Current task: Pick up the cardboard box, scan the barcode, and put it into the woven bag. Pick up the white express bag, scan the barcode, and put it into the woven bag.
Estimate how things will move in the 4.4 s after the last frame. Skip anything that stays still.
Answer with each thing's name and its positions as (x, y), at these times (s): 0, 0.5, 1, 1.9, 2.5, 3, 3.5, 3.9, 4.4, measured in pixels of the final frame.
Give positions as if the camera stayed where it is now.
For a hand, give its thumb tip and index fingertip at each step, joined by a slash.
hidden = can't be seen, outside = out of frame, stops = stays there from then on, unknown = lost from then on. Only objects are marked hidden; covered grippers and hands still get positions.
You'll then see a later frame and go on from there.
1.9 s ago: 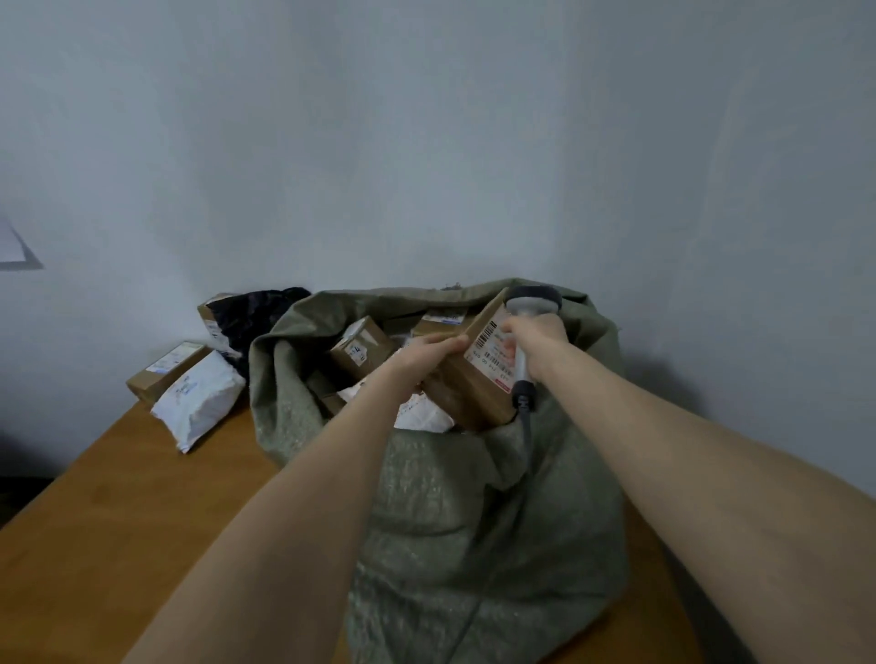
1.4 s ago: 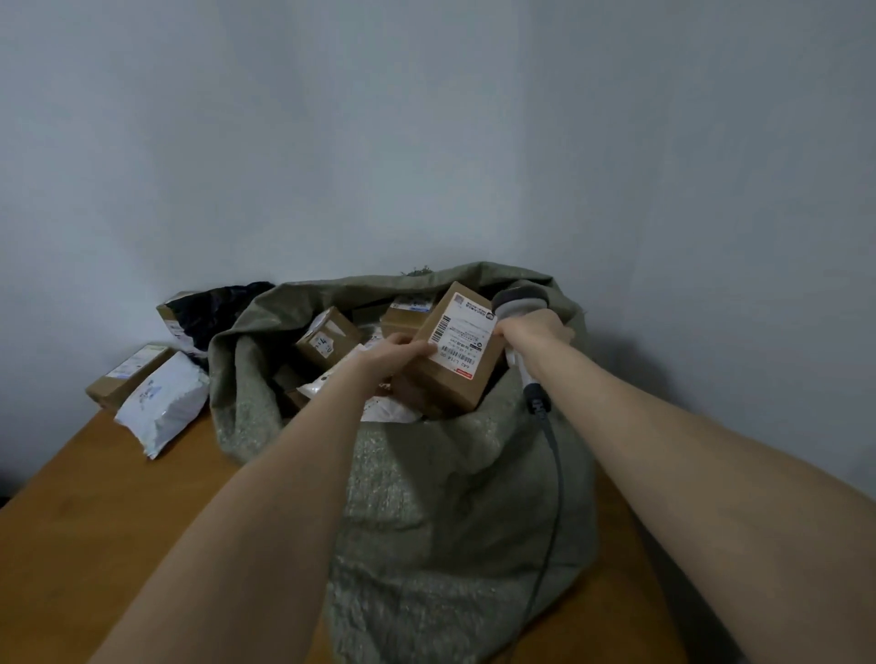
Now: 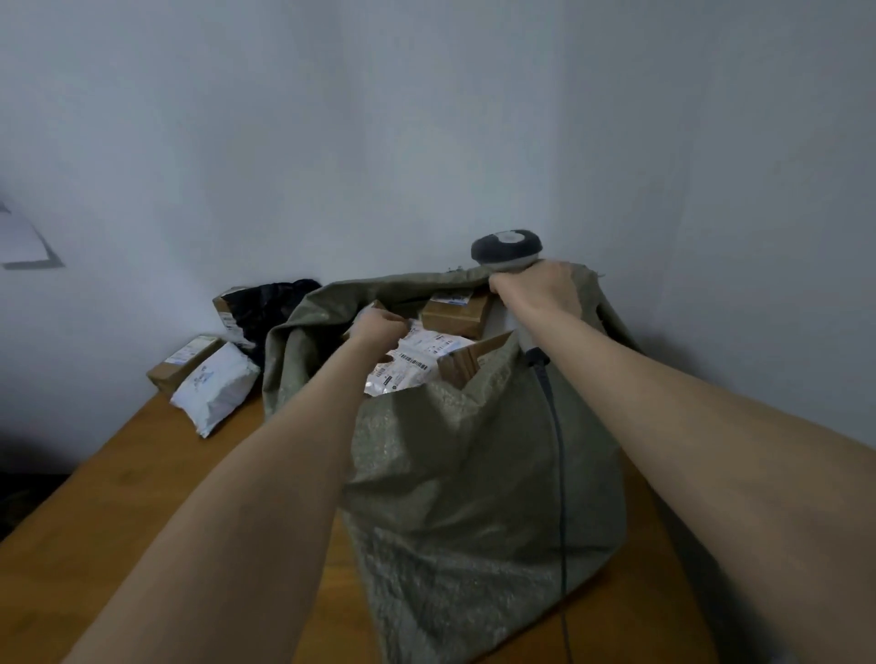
gray corded barcode scanner: (517, 288) (285, 420) (202, 576) (174, 479) (199, 393) (215, 395) (212, 396) (206, 419) (167, 405)
white express bag with blue-marked label: (215, 387) (215, 387) (215, 387) (215, 387) (209, 383) (235, 408) (234, 426) (208, 424) (174, 415)
large green woven bag: (472, 459) (495, 428) stops
left hand: (402, 330)/(407, 328) (195, 434)/(197, 452) (104, 615)/(102, 628) (104, 491)/(106, 499) (166, 389)/(169, 386) (199, 387)/(203, 386) (176, 409)/(164, 419) (178, 418)/(184, 430) (135, 418)/(133, 426)
right hand: (493, 272)/(512, 281) (254, 417)/(256, 421) (169, 580)/(176, 581) (150, 476)/(155, 479) (190, 386)/(189, 390) (195, 383)/(222, 393) (200, 392)/(215, 388) (188, 414)/(211, 415) (153, 400)/(158, 403)

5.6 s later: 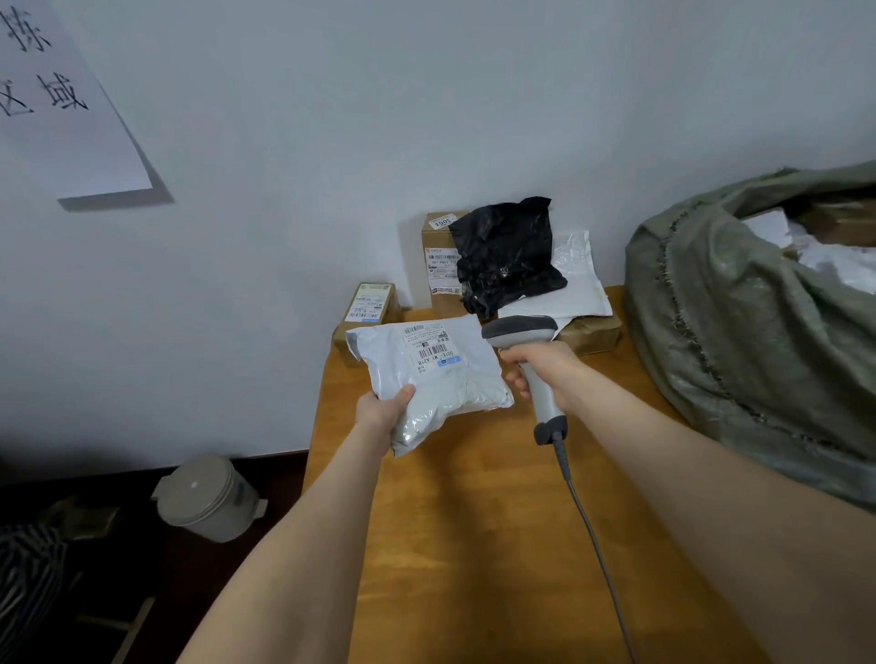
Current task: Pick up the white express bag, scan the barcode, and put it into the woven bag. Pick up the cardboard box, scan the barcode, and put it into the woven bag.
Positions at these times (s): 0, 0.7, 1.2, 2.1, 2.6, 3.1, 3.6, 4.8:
gray corded barcode scanner: (534, 370) (645, 298) (764, 256) outside outside outside (835, 585) (493, 380)
white express bag with blue-marked label: (430, 374) (557, 314) (689, 263) outside outside outside hidden hidden
left hand: (413, 388)/(395, 394) (489, 342)/(479, 357) (569, 288)/(560, 310) outside outside outside outside (425, 386)/(420, 389)
right hand: (502, 360)/(505, 363) (612, 282)/(614, 287) (731, 236)/(732, 240) outside outside outside (830, 609)/(792, 590) (470, 367)/(475, 375)

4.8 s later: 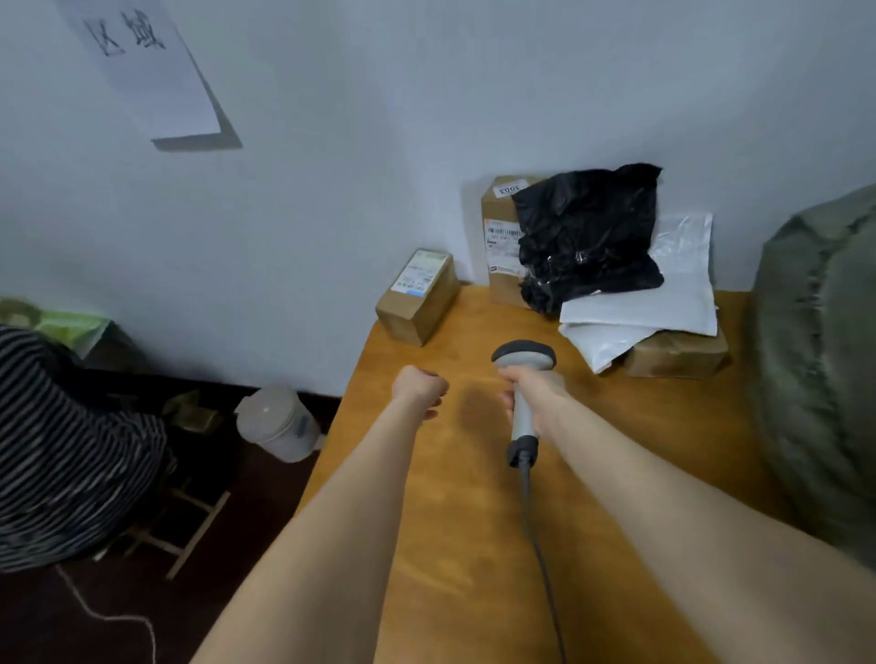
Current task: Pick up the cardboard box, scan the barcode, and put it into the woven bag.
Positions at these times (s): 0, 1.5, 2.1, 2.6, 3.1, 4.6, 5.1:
gray corded barcode scanner: (523, 394) (527, 420) (571, 403) (549, 414) (550, 421) (730, 516) outside
small oblong cardboard box with blue-green label: (418, 296) (474, 419) (488, 405) (473, 407) (471, 410) (691, 577) outside
left hand: (444, 384)/(440, 386) (481, 408)/(477, 423) (490, 424)/(457, 394) (479, 423)/(444, 394) (476, 426)/(442, 396) (669, 566)/(613, 552) outside
right hand: (497, 374)/(504, 383) (500, 402)/(511, 410) (539, 386)/(539, 387) (512, 398)/(513, 402) (511, 404)/(511, 411) (690, 512)/(686, 490) outside

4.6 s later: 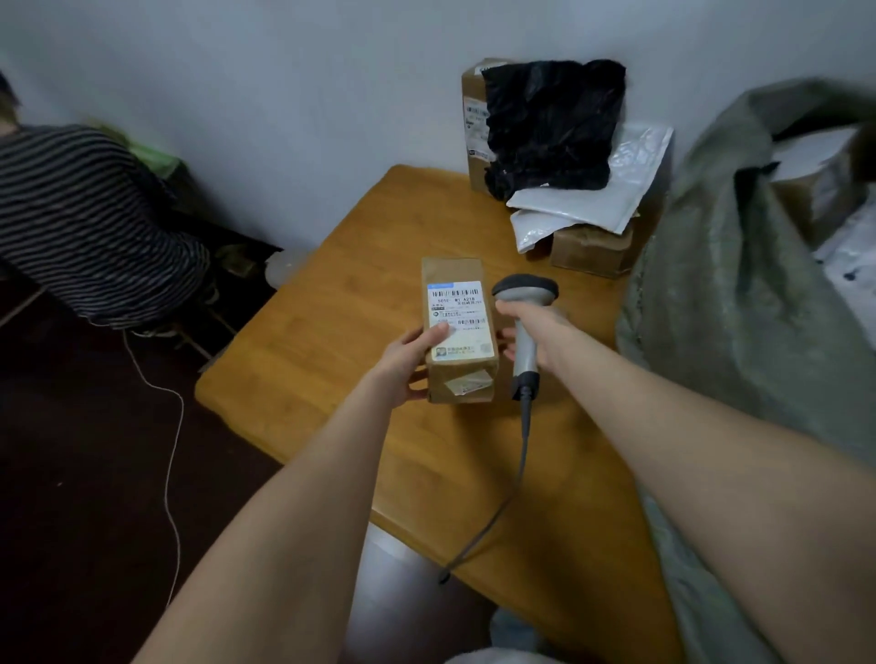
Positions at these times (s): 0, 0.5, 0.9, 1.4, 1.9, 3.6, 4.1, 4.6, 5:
gray corded barcode scanner: (526, 327) (604, 335) outside outside outside outside outside hidden outside
small oblong cardboard box with blue-green label: (458, 330) (521, 354) outside outside outside outside stops
large green woven bag: (753, 356) (753, 356) (753, 356) (753, 356) (753, 356) outside outside outside outside
left hand: (453, 328)/(440, 333) (483, 327)/(492, 343) (863, 84)/(816, 132) outside outside (817, 225)/(694, 206) outside unknown
right hand: (488, 308)/(510, 312) (553, 309)/(570, 311) outside outside outside outside outside unknown

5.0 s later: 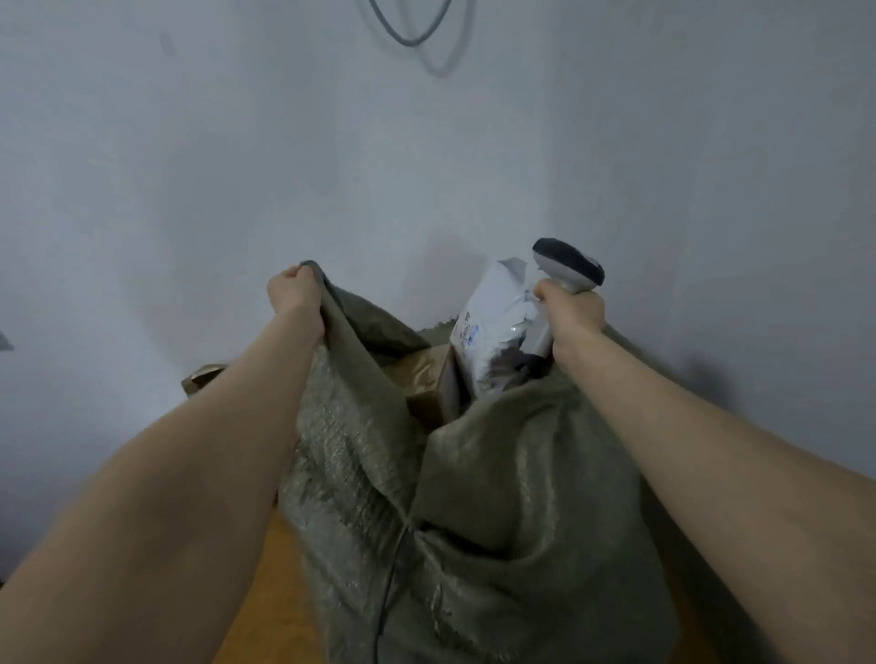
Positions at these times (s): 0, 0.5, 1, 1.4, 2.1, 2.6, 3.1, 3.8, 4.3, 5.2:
gray corded barcode scanner: (553, 301) (560, 324) (575, 329) (622, 329) (548, 305) (515, 413) (509, 327) (492, 347) (487, 364) (573, 360)
white express bag with blue-marked label: (495, 329) (495, 329) (499, 343) (516, 370) (483, 383) stops
small oblong cardboard box with blue-green label: (428, 383) (428, 383) (428, 383) (428, 383) (403, 412) (388, 424) (406, 401) stops
large green woven bag: (465, 493) (485, 524) (490, 496) (499, 498) (487, 537) (473, 562) (470, 544) (458, 472) (469, 456) (471, 513)
left hand: (311, 274)/(322, 271) (419, 341)/(389, 299) (525, 376)/(521, 354) (522, 377)/(523, 375) (412, 391)/(403, 361) (379, 397)/(377, 372) (383, 349)/(392, 344) (419, 358)/(404, 358) (351, 276)/(349, 278) (330, 378)/(289, 374)
right hand: (535, 292)/(551, 296) (536, 313)/(554, 322) (553, 322)/(558, 323) (604, 320)/(616, 326) (522, 301)/(527, 300) (487, 405)/(504, 412) (488, 317)/(503, 314) (467, 342)/(481, 345) (464, 350)/(485, 358) (543, 348)/(578, 351)

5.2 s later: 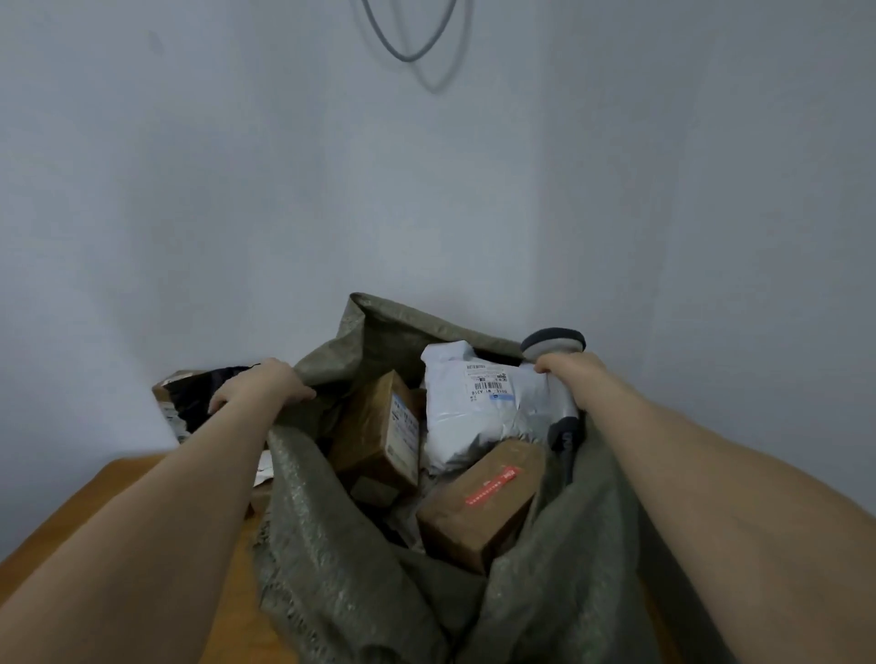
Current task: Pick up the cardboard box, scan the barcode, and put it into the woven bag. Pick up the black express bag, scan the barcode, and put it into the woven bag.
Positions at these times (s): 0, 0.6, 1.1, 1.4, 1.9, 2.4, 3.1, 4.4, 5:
gray corded barcode scanner: (558, 381) (544, 320) (520, 359) (540, 433) (570, 358) (536, 385) (483, 482) outside outside
large green woven bag: (452, 534) (455, 484) (450, 549) (461, 592) (488, 617) (491, 597) (476, 587) (450, 484) (450, 484)
left hand: (312, 391)/(269, 386) (328, 292)/(324, 298) (341, 359)/(314, 371) (369, 458)/(328, 487) (306, 400)/(278, 414) (370, 469)/(362, 410) (282, 512)/(259, 497) outside outside
right hand: (530, 367)/(563, 371) (527, 307)/(542, 314) (490, 343)/(510, 351) (509, 422)/(531, 426) (552, 343)/(557, 353) (512, 366)/(525, 370) (450, 469)/(471, 468) outside outside

